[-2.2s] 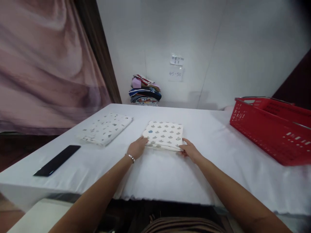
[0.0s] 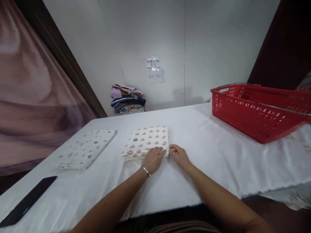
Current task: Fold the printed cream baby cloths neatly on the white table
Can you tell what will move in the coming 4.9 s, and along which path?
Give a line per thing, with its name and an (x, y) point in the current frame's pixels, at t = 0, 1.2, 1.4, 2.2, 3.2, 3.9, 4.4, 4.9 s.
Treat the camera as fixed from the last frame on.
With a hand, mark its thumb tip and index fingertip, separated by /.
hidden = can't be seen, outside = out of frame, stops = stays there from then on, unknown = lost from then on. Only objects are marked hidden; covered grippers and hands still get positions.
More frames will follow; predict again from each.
folded cream mushroom-print cloth: (148, 141) (147, 140) (147, 141) (148, 142) (153, 146) (155, 145) (153, 144) (162, 142)
left hand: (161, 156)/(166, 151) (137, 154)/(139, 153) (137, 158)/(140, 155) (138, 146)/(138, 141) (145, 135)/(142, 130) (146, 136)/(142, 132) (134, 142)/(132, 143) (148, 151)/(147, 154)
right hand: (170, 151)/(167, 147) (153, 152)/(152, 154) (153, 157)/(152, 155) (157, 158)/(151, 156) (150, 138)/(152, 131) (156, 136)/(158, 130) (164, 143)/(170, 134) (177, 132)/(175, 128)

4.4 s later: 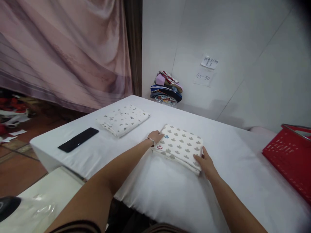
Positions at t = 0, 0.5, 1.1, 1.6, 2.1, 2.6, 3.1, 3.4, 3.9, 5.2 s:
folded cream mushroom-print cloth: (181, 146) (193, 151) (194, 151) (194, 151) (194, 150) (190, 148) (193, 148) (192, 148) stops
left hand: (164, 134)/(160, 134) (176, 153)/(173, 154) (179, 159)/(177, 166) (170, 148)/(170, 151) (167, 137)/(170, 132) (166, 135)/(169, 132) (183, 162)/(185, 157) (186, 170)/(187, 161) (185, 167)/(185, 165) (192, 162)/(191, 162)
right hand: (194, 153)/(202, 147) (213, 149)/(211, 144) (186, 176)/(184, 162) (182, 177)/(179, 165) (181, 176)/(179, 165) (181, 174)/(178, 163) (194, 173)/(190, 163) (227, 162)/(223, 158) (220, 157)/(221, 160) (213, 165)/(205, 160)

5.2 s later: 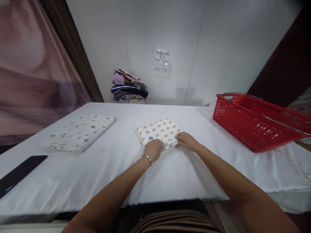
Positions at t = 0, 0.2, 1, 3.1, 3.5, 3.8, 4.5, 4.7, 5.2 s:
left hand: (163, 146)/(163, 146) (162, 145)/(162, 146) (165, 153)/(168, 144) (156, 126)/(154, 122) (173, 150)/(175, 140) (172, 146)/(173, 140) (166, 154)/(169, 144) (151, 154)/(153, 143) (131, 148)/(129, 141)
right hand: (180, 141)/(174, 139) (180, 141)/(174, 139) (171, 136)/(168, 131) (178, 140)/(179, 134) (179, 145)/(179, 138) (177, 147)/(175, 143) (178, 149)/(173, 140) (176, 154)/(169, 147) (175, 152)/(170, 146)

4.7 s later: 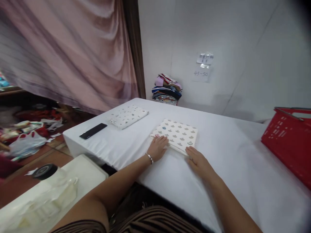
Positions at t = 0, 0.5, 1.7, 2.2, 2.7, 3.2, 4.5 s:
left hand: (165, 148)/(169, 140) (151, 137)/(151, 132) (154, 142)/(153, 140) (150, 142)/(152, 141) (154, 134)/(154, 135) (154, 137)/(153, 132) (161, 146)/(165, 137)

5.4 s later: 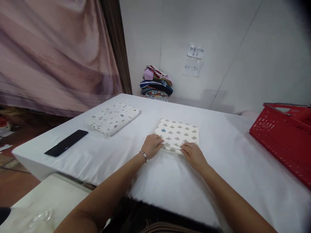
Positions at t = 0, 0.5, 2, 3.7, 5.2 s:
left hand: (162, 144)/(164, 143) (162, 146)/(163, 147) (169, 134)/(166, 127) unknown
right hand: (183, 149)/(180, 149) (184, 155)/(178, 151) (173, 137)/(174, 131) (201, 148)/(204, 144) (169, 147)/(166, 131)

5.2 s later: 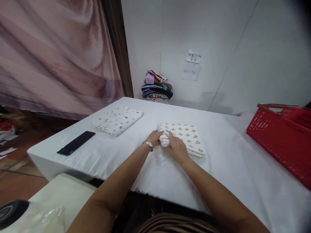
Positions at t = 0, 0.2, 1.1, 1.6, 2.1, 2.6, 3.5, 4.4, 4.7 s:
folded cream mushroom-print cloth: (181, 138) (175, 132) (176, 141) (180, 142) (181, 142) (183, 141) (192, 139) (198, 142) (197, 142)
right hand: (171, 145)/(168, 131) (180, 136)/(179, 122) (206, 128)/(201, 126) (200, 135)/(198, 134) (201, 130)/(200, 133) (202, 131)/(203, 130) (212, 143)/(214, 147) (184, 158)/(181, 154) (184, 155)/(180, 155)

